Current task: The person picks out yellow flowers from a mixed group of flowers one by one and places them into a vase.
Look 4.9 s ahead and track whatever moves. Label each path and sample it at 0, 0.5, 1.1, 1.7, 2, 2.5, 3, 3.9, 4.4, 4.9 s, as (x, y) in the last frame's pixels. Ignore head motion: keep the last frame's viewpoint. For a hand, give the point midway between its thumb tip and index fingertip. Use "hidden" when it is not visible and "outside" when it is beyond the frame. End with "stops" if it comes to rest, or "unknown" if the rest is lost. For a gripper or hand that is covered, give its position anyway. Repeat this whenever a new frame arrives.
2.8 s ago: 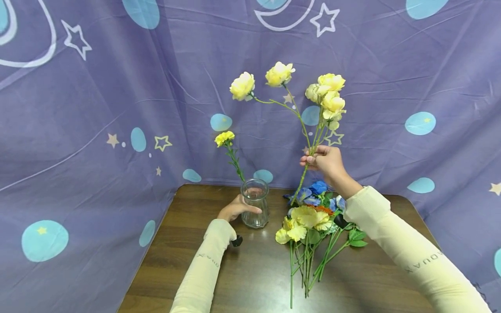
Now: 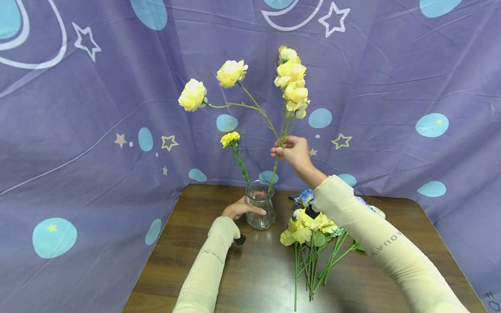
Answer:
branching pale yellow rose spray: (280, 112) (275, 117) (268, 124) (266, 131) (266, 131) (265, 134) (264, 136) (270, 141) (273, 144) (275, 146)
right hand: (270, 147) (267, 150) (262, 156) (260, 162) (260, 164) (259, 165) (258, 167) (260, 173) stops

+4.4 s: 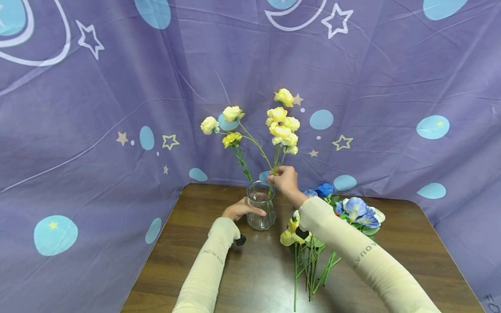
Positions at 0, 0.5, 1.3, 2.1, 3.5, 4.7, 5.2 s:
branching pale yellow rose spray: (275, 144) (276, 147) (274, 149) (272, 154) (265, 155) (259, 154) (260, 154)
right hand: (264, 175) (264, 176) (265, 175) (264, 176) (259, 179) (254, 181) (256, 181)

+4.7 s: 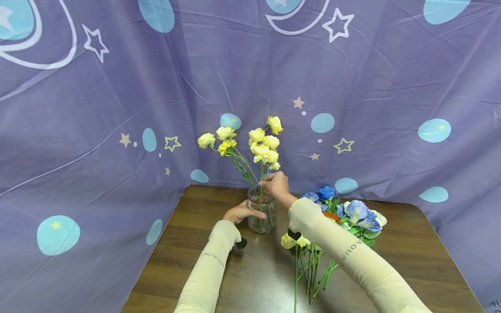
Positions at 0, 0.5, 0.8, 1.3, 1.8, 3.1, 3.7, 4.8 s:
right hand: (255, 183) (257, 183) (259, 182) (263, 180) (266, 179) (292, 219) (297, 232) (298, 257)

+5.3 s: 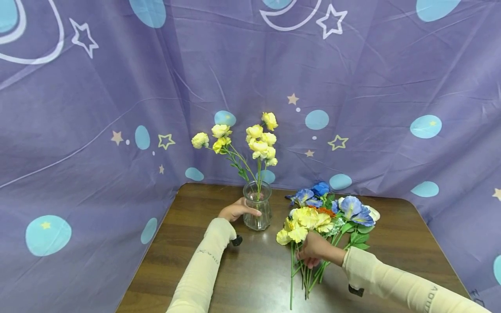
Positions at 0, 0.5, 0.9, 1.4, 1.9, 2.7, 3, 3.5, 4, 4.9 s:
yellow iris with ruffled petals: (296, 236) (296, 236) (296, 236) (295, 235) (295, 235) (294, 233) (293, 232) (293, 231) (293, 229) (292, 222)
right hand: (294, 260) (294, 260) (293, 261) (293, 259) (293, 259) (291, 255) (290, 255) (289, 253) (287, 250) (287, 242)

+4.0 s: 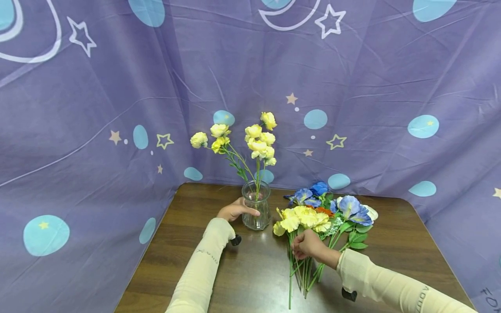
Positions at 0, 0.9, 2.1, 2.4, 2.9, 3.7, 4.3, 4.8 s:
yellow iris with ruffled petals: (292, 228) (290, 221) (293, 206) (293, 201) (295, 195) (288, 177) (277, 165) (270, 158)
right hand: (286, 249) (286, 241) (286, 224) (286, 219) (288, 211) (280, 192) (270, 179) (263, 171)

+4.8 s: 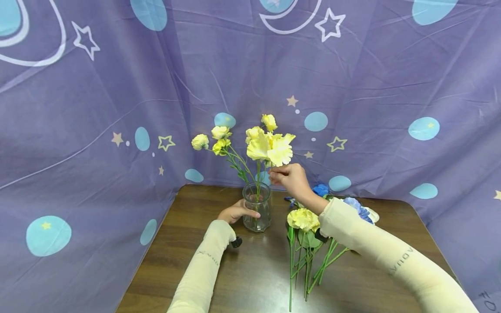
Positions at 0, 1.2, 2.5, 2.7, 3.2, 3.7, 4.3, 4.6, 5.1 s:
yellow iris with ruffled petals: (271, 160) (260, 161) (252, 159) (250, 161) (247, 166) (245, 169) (241, 175) stops
right hand: (263, 172) (253, 173) (245, 171) (245, 173) (243, 177) (242, 181) (238, 189) (238, 192) (240, 194)

